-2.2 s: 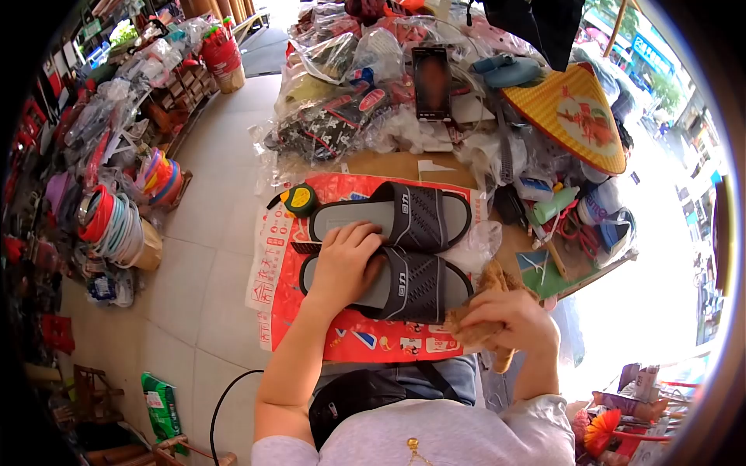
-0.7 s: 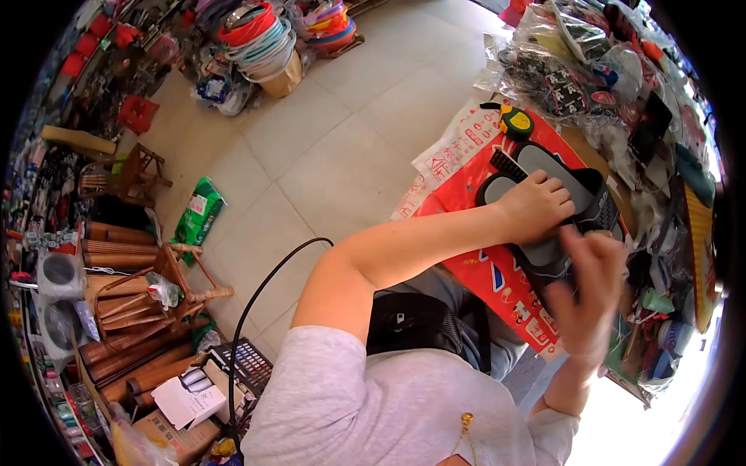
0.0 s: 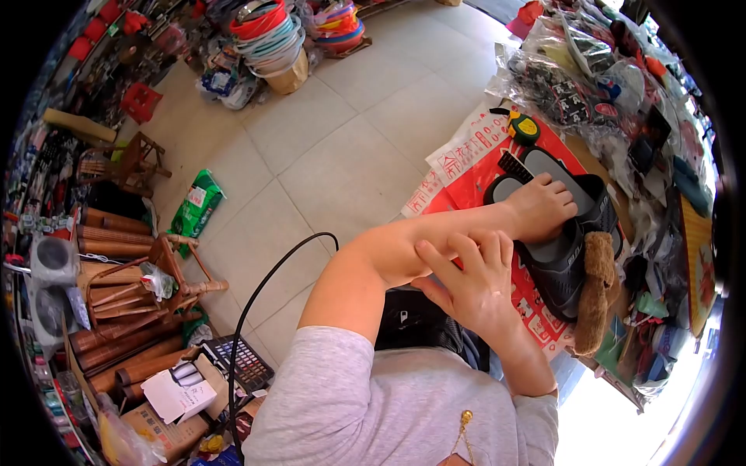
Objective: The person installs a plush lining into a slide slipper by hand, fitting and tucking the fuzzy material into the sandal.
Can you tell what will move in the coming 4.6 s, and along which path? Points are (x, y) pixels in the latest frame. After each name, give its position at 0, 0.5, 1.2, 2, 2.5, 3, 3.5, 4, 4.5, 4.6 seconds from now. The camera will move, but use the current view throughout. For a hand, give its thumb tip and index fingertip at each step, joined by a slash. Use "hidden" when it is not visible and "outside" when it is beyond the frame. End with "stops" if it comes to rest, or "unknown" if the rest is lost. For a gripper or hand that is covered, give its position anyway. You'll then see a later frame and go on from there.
brown plush lining: (596, 291) (596, 291) (596, 291) (596, 291) (596, 291) (596, 291) (596, 291) (596, 291) (593, 276) (591, 262)
right hand: (418, 280)/(425, 246) (426, 274)/(431, 264) (425, 246)/(430, 239) (637, 293)/(627, 291) (650, 292)/(644, 276) (646, 289)/(638, 282) (627, 361)/(627, 358) (610, 390)/(608, 389) (598, 300)/(607, 289) (590, 289)/(608, 271)

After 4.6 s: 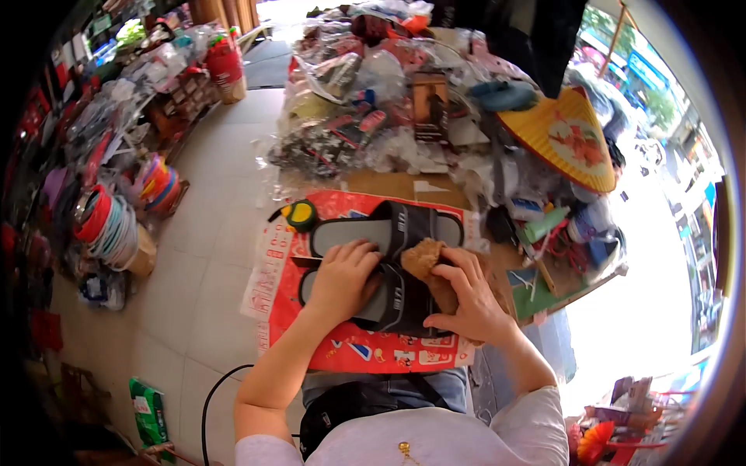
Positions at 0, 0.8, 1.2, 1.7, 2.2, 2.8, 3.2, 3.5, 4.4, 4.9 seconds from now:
brown plush lining: (434, 270) (458, 265) (425, 253) (413, 290) (421, 310) (460, 309) (452, 310) (432, 305) (428, 301) (457, 287)
yellow and green tape measure: (300, 214) (300, 214) (300, 214) (300, 214) (300, 214) (300, 214) (300, 214) (300, 214) (303, 215) (293, 286)
left hand: (373, 278)/(378, 255) (375, 273)/(384, 247) (374, 273)/(386, 245) (375, 272)/(383, 245) (373, 273)/(384, 246) (374, 273)/(384, 246) (373, 273)/(384, 246) (374, 272)/(383, 245) (310, 224)/(307, 197) (297, 307)/(301, 263)
right hand: (442, 302)/(442, 278) (468, 266)/(461, 248) (440, 263)/(440, 248) (427, 306)/(426, 292) (434, 325)/(432, 310) (470, 312)/(472, 301) (461, 315)/(462, 302) (445, 313)/(445, 299) (419, 327)/(429, 283) (442, 320)/(456, 267)

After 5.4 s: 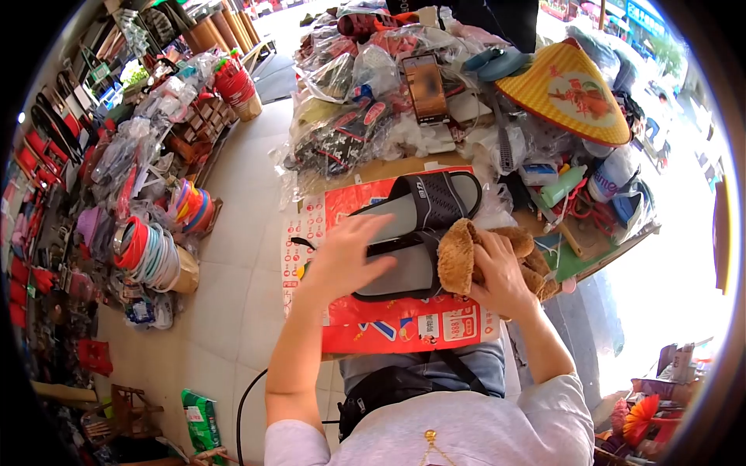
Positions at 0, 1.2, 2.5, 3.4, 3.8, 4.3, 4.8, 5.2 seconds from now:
brown plush lining: (469, 256) (467, 263) (500, 257) (471, 264) (578, 265) (588, 254) (555, 252) (473, 293)
black and grey slide slipper: (410, 266) (410, 266) (410, 266) (415, 270) (494, 257) (563, 200) (564, 192) (564, 192)
crumpled white plastic wrap: (495, 207) (495, 207) (495, 207) (495, 207) (495, 207) (495, 207) (495, 207) (483, 220)
left hand: (384, 258)/(380, 214) (416, 247)/(411, 223) (416, 246)/(410, 224) (400, 239)/(405, 217) (374, 215)/(383, 209) (399, 227)/(395, 216) outside (471, 293)/(487, 289)
right hand: (461, 284)/(465, 246) (463, 271)/(460, 252) (483, 269)/(487, 248) (463, 282)/(480, 240) (566, 259)/(585, 224) (589, 246)/(602, 225) (556, 234)/(570, 210) (480, 237)/(485, 202)

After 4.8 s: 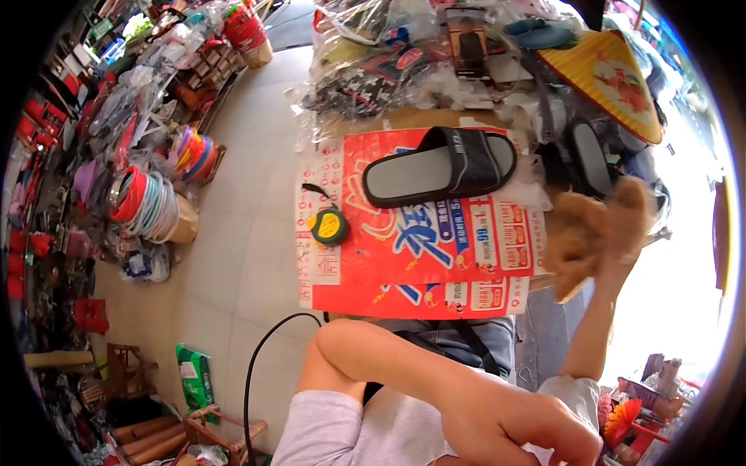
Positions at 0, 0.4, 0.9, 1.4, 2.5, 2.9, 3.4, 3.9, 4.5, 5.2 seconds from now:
brown plush lining: (589, 233) (503, 262) (503, 262) (503, 262) (503, 262) (503, 262) (503, 262) (494, 262) (529, 189) (511, 223)
black and grey slide slipper: (441, 168) (441, 168) (441, 168) (441, 168) (441, 168) (441, 168) (441, 168) (441, 167) (438, 240) (459, 229)
crumpled white plastic wrap: (525, 189) (521, 187) (568, 118) (507, 84) (505, 71) (501, 68) hidden hidden hidden hidden
left hand: outside (522, 263)/(540, 260) (478, 215)/(491, 203) (470, 214)/(480, 202) (465, 218)/(475, 205) (467, 218)/(475, 206) (458, 196)/(460, 179) (462, 169)/(455, 146) (439, 218)/(457, 199) (97, 288)/(98, 273)
right hand: (595, 215)/(609, 194) (520, 204)/(527, 168) (582, 127)/(579, 117) (504, 80)/(500, 78) (515, 49)/(507, 56) (517, 38)/(504, 50) (520, 49)/(514, 58) (489, 286)/(478, 254) (562, 206)/(564, 175) (531, 218)/(532, 185)

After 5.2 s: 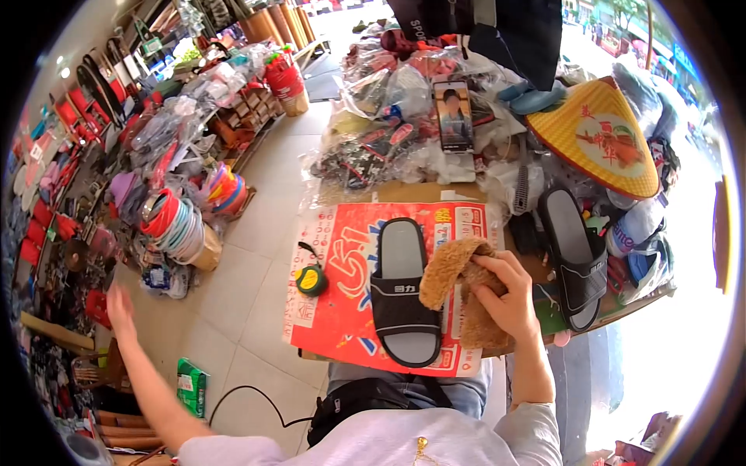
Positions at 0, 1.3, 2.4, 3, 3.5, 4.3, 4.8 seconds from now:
brown plush lining: (466, 289) (446, 268) (466, 295) (425, 287) (419, 273) (443, 278) (544, 254)
black and grey slide slipper: (404, 291) (402, 292) (397, 283) (389, 279) (383, 279) (346, 302) (346, 302)
left hand: (123, 285)/(126, 274) (399, 311)/(394, 273) (399, 311)/(393, 274) (396, 302)/(387, 267) (396, 303)/(388, 266) (374, 256)/(376, 239) (487, 301)/(493, 253)
right hand: (478, 285)/(478, 255) (446, 282)/(443, 258) (441, 302)/(458, 289) (414, 306)/(404, 265) (424, 300)/(408, 264) (521, 277)/(510, 261) (592, 237)/(571, 209)

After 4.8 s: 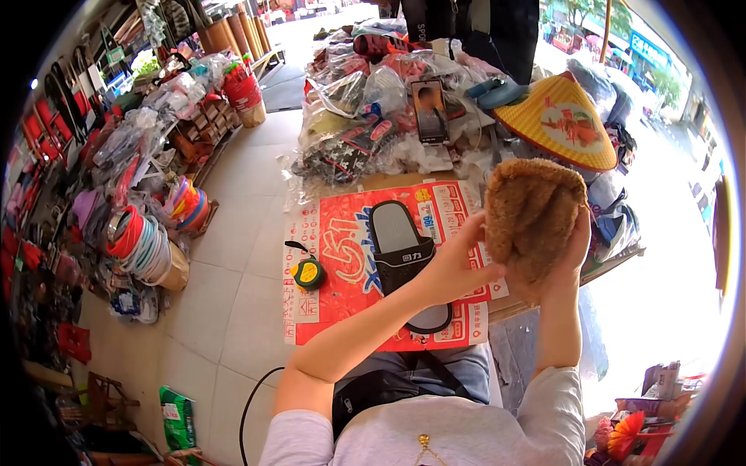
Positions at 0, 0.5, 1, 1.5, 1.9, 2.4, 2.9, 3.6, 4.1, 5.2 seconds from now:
brown plush lining: (532, 221) (492, 254) (415, 262) (436, 240) (463, 247) (459, 239) (464, 242) (454, 251) (420, 259) (451, 256)
black and grey slide slipper: (407, 263) (407, 263) (400, 258) (400, 255) (399, 253) (400, 253) (398, 252) (390, 250) (396, 256) (403, 256)
left hand: (496, 262)/(493, 221) (493, 257)/(501, 238) (391, 261)/(390, 255) (394, 260)/(388, 256) (392, 260)/(388, 257) (393, 260)/(387, 258) (395, 257)/(386, 231) (445, 273)/(441, 218) (394, 255)/(395, 248) (394, 253)/(389, 257)
right hand: (572, 198)/(553, 177) (494, 287)/(502, 219) (415, 303)/(408, 268) (440, 266)/(432, 246) (466, 264)/(462, 242) (465, 256)/(462, 231) (467, 258)/(468, 232) (457, 273)/(482, 212) (420, 292)/(424, 263) (455, 276)/(458, 250)

